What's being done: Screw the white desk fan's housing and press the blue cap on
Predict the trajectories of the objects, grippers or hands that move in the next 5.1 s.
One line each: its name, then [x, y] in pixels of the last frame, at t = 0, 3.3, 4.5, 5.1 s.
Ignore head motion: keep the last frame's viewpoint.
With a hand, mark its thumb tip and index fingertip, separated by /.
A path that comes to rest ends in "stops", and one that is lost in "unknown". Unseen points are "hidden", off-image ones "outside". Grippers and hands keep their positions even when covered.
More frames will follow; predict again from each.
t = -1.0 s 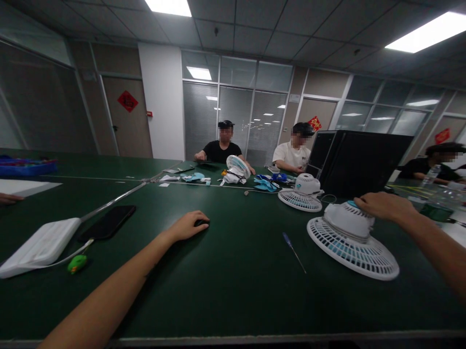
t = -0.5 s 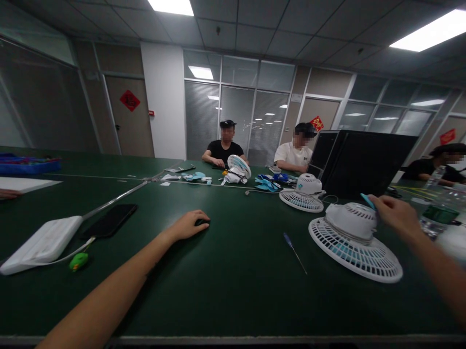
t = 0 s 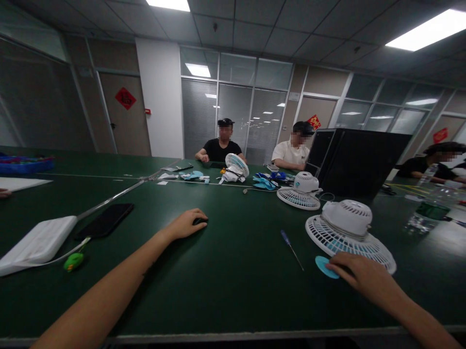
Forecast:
white desk fan: [348, 235] [302, 215] [242, 230] [242, 230]
left hand: [208, 224]/[210, 221] [209, 224]/[211, 221] [232, 242]/[225, 204] unknown
right hand: [329, 265]/[329, 268] [326, 195]/[328, 192] [361, 240]/[362, 236] [321, 243]/[309, 234]

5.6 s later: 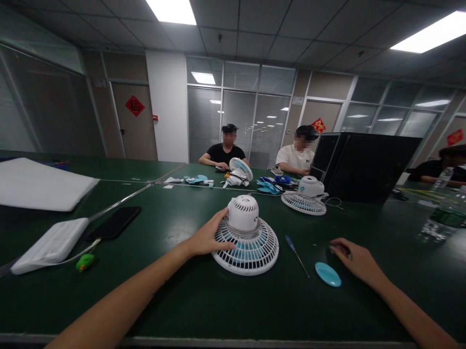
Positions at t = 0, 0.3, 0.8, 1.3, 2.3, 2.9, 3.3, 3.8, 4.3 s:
blue-handled screwdriver: [296, 255] [296, 255] [296, 255] [296, 255] [296, 255] [296, 255] [296, 255] [296, 254] [281, 185]
small metal screw: [331, 248] [312, 241] [315, 232] [250, 193] [244, 202] [248, 208] hidden hidden hidden
left hand: [233, 247]/[227, 208] [234, 248]/[228, 209] [234, 248]/[228, 208] [230, 234]/[227, 205] [234, 235]/[230, 226] [243, 250]/[240, 235] [243, 249]/[239, 235] [244, 248]/[241, 234] [245, 251]/[243, 213]
right hand: [330, 248]/[328, 246] [315, 244]/[311, 243] [315, 230]/[316, 225] [253, 195]/[252, 183] [244, 203]/[244, 185] [250, 211]/[241, 192] [253, 216]/[245, 199] [282, 243]/[292, 244] [283, 174]/[284, 177]

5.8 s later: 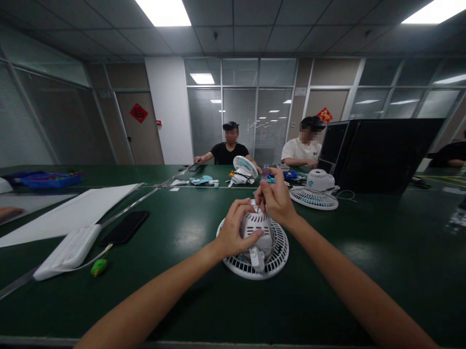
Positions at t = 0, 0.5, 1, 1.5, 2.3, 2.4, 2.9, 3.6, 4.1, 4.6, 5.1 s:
right hand: [260, 180]/[261, 175] [262, 177]/[264, 173] [259, 180]/[260, 175] [252, 186]/[261, 163] [263, 169]/[257, 166] [259, 170]/[257, 169] [264, 173]/[259, 167] [258, 171]/[255, 164] [258, 171]/[256, 164] [257, 172]/[260, 169] [259, 171]/[263, 166]

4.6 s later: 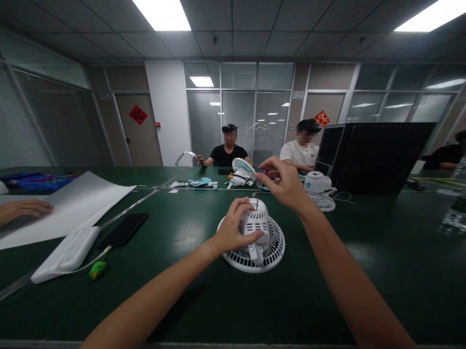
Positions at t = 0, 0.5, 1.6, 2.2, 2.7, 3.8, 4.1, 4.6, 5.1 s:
blue-handled screwdriver: [259, 188] [260, 189] [260, 188] [260, 188] [258, 188] [259, 189] [259, 189] [273, 182] [310, 242]
right hand: [255, 175]/[258, 172] [257, 174]/[261, 169] [263, 174]/[255, 170] [255, 177]/[261, 170] [259, 173]/[254, 168] [259, 174]/[259, 170] [256, 175]/[266, 174] [276, 156]/[291, 159] [295, 221]/[302, 223]

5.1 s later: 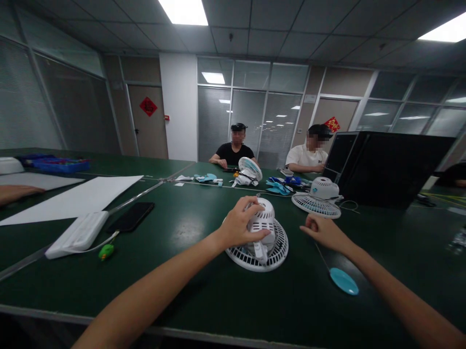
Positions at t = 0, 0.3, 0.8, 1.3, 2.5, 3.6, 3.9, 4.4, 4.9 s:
round blue cap: [344, 281] [344, 281] [344, 280] [313, 226] [264, 202] stops
blue-handled screwdriver: [317, 247] [313, 258] [311, 259] [311, 259] [311, 259] [311, 259] [311, 259] [311, 259] hidden
left hand: [269, 233]/[266, 211] [267, 233]/[265, 211] [267, 233]/[266, 210] [269, 233]/[262, 201] [267, 232]/[253, 197] [269, 233]/[255, 198] [270, 233]/[258, 198] [270, 232]/[260, 197] [267, 205]/[263, 198]
right hand: [301, 225]/[308, 228] [295, 238]/[301, 239] [336, 280]/[323, 258] [311, 235]/[305, 221] [262, 207]/[255, 199] stops

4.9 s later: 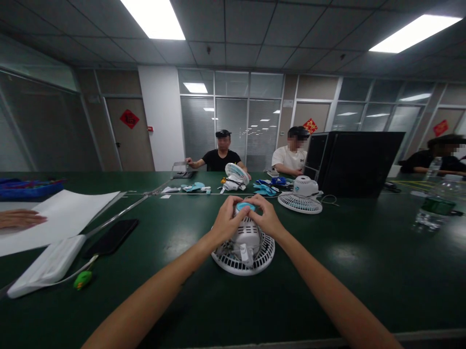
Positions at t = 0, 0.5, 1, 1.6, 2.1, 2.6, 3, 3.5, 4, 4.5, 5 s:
left hand: [248, 209]/[245, 203] [250, 209]/[249, 206] [245, 208]/[251, 202] [249, 212]/[253, 202] [251, 209]/[253, 204] [249, 207]/[257, 203] [246, 206]/[256, 202] [240, 205]/[254, 205] [252, 208]/[256, 198] stops
right hand: [244, 209]/[240, 205] [255, 207]/[254, 195] [242, 222]/[254, 196] stops

